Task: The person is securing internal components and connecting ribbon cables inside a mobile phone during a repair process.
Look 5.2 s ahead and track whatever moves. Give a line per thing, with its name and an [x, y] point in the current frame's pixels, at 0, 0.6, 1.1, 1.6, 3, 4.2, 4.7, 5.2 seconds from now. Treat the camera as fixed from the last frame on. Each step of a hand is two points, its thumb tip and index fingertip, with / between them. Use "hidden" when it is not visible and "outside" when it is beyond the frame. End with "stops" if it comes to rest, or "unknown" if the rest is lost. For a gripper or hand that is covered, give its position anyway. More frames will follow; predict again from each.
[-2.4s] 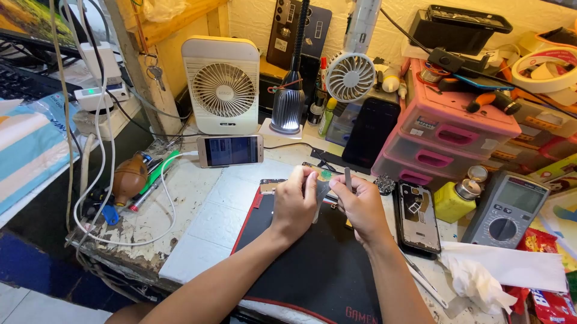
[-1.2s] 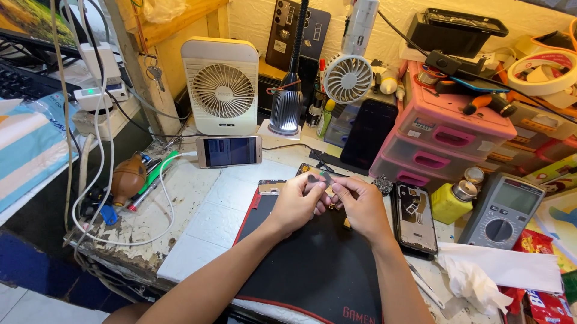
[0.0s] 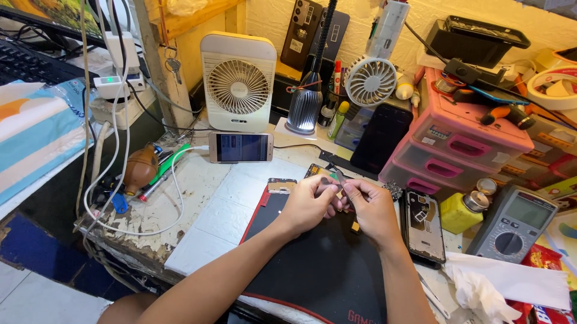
translucent grey plastic film: [323, 189] [327, 192] [324, 201] [325, 199] [329, 193] [327, 204] [324, 201] [326, 199]
thin flat metal pry tool: [341, 178] [333, 190] [368, 176] [340, 187] [339, 183] [359, 186] [359, 195] [363, 188]
right hand: [347, 182]/[338, 183] [348, 180]/[342, 194] [370, 179]/[361, 190] [351, 182]/[339, 183] [342, 187]/[334, 186] [342, 180]/[338, 185] [346, 184]/[340, 187] [343, 185]/[341, 188]

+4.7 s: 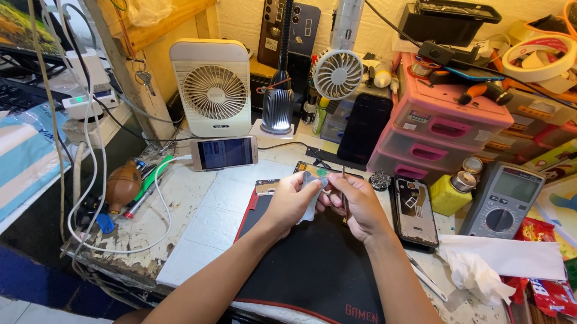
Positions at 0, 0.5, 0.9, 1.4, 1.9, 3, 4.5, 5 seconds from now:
translucent grey plastic film: [310, 196] [312, 195] [317, 191] [311, 198] [319, 201] [311, 187] [305, 188] [296, 175]
thin flat metal pry tool: [344, 187] [347, 179] [357, 175] [349, 179] [353, 178] hidden hidden [327, 192]
left hand: [320, 181]/[327, 185] [322, 182]/[327, 183] [286, 157]/[301, 164] [313, 177]/[316, 174] [313, 186]/[315, 186] [311, 173]/[319, 185] [306, 172]/[316, 178] [295, 163]/[294, 174]
right hand: [331, 177]/[324, 181] [328, 179]/[327, 182] [340, 177]/[338, 178] [330, 181]/[329, 183] [335, 177]/[333, 180] [320, 185]/[315, 173] [307, 192]/[305, 194] [312, 190]/[306, 199]

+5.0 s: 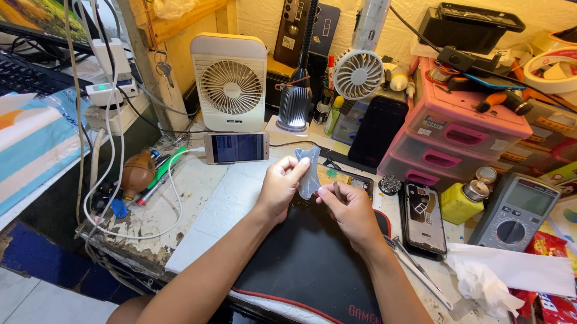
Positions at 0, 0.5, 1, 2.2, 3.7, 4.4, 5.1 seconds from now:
translucent grey plastic film: [307, 173] [312, 171] [333, 187] [316, 212] [325, 206] [324, 202] [323, 196]
thin flat metal pry tool: [338, 192] [348, 190] [375, 183] [343, 200] [385, 168] [341, 177] [333, 184]
left hand: [307, 161]/[305, 172] [320, 169]/[318, 166] [330, 194]/[328, 193] [335, 199]/[342, 197] [337, 184]/[342, 186] [337, 186]/[342, 187] [338, 194]/[339, 195]
right hand: [323, 189]/[316, 198] [330, 188]/[326, 191] [353, 178]/[353, 178] [340, 186]/[329, 182] [389, 171]/[388, 169] [349, 180]/[339, 176] [340, 186]/[333, 182]

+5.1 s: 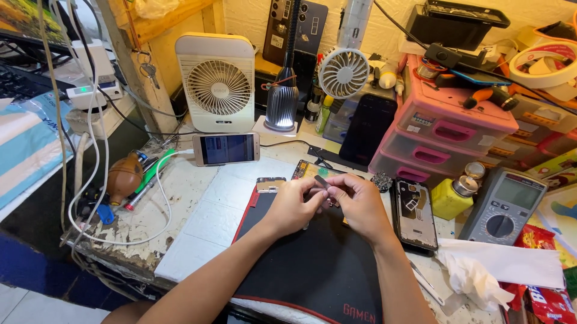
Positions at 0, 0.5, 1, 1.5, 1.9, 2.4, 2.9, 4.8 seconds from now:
translucent grey plastic film: [313, 195] [316, 204] [309, 204] [309, 207] [309, 201] [306, 214] [309, 208] hidden
thin flat metal pry tool: [323, 184] [320, 173] [337, 169] [327, 182] [319, 185] [312, 183] [329, 175] hidden
left hand: [327, 193]/[328, 194] [325, 183]/[331, 184] [322, 188]/[328, 192] [326, 192]/[331, 194] [324, 195]/[327, 199] [322, 195]/[326, 196] [324, 193]/[327, 197] [318, 163]/[321, 156]
right hand: [329, 185]/[322, 181] [330, 171]/[326, 176] [343, 174]/[341, 173] [336, 180]/[325, 178] [327, 186]/[320, 182] [321, 180]/[321, 186] [334, 178]/[331, 174] [330, 165]/[332, 159]

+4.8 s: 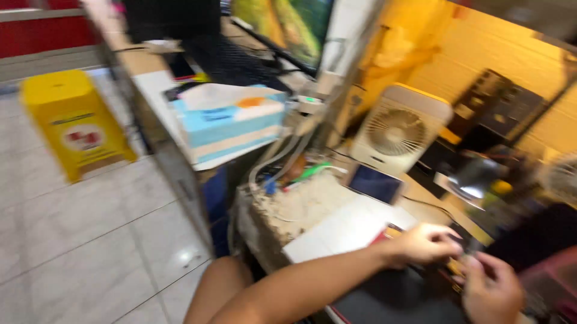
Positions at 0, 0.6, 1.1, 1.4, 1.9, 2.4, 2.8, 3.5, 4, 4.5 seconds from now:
translucent grey plastic film: hidden hidden hidden [432, 244] [453, 256] [448, 258] [444, 259] [448, 265] [446, 258] [447, 266]
thin flat metal pry tool: hidden hidden hidden [492, 231] [468, 251] [459, 240] [508, 258] [480, 253] [460, 249] [501, 243]
left hand: [458, 249]/[462, 243] [471, 271]/[479, 270] [438, 229]/[440, 226] [444, 235]/[446, 235] [461, 255]/[468, 259] [453, 257]/[448, 262] [459, 254]/[462, 261] [462, 267]/[472, 270] [459, 265]/[462, 271] [460, 265]/[461, 276]
right hand: [473, 258]/[477, 253] [445, 242]/[446, 236] [421, 200]/[424, 195] [483, 240]/[485, 240] [475, 249]/[472, 247] [463, 245]/[461, 250] [507, 259]/[499, 258] [478, 250]/[469, 251] [462, 256]/[459, 253] [494, 249]/[494, 252]

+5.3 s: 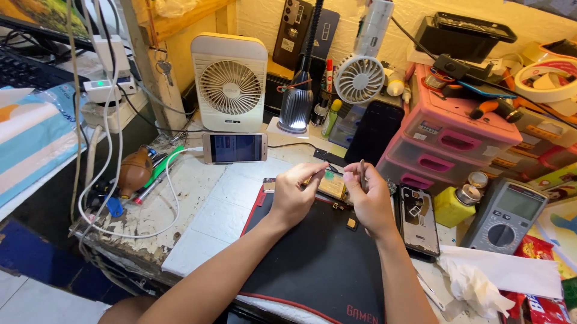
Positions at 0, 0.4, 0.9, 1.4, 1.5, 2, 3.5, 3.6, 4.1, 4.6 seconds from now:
translucent grey plastic film: [313, 180] [319, 181] [325, 183] [332, 185] [333, 183] [332, 181] [330, 192] [329, 192] [323, 186] [330, 182]
thin flat metal pry tool: [362, 174] [361, 173] [358, 172] [356, 172] [355, 172] [360, 171] [340, 178] [340, 179] hidden hidden
left hand: [322, 173]/[329, 164] [315, 174]/[317, 153] [313, 171]/[310, 152] [338, 192]/[337, 168] [335, 190]/[335, 170] [328, 181]/[331, 177] [323, 196]/[337, 178] [324, 197]/[337, 179] [326, 191]/[328, 186] [330, 191]/[330, 192]
right hand: [348, 174]/[345, 171] [320, 180]/[318, 158] [321, 181]/[319, 160] [342, 172]/[338, 174] [343, 173]/[339, 175] [344, 175]/[340, 173] [343, 179]/[334, 173] [342, 178]/[334, 173] [334, 182]/[329, 178] [335, 183]/[332, 186]

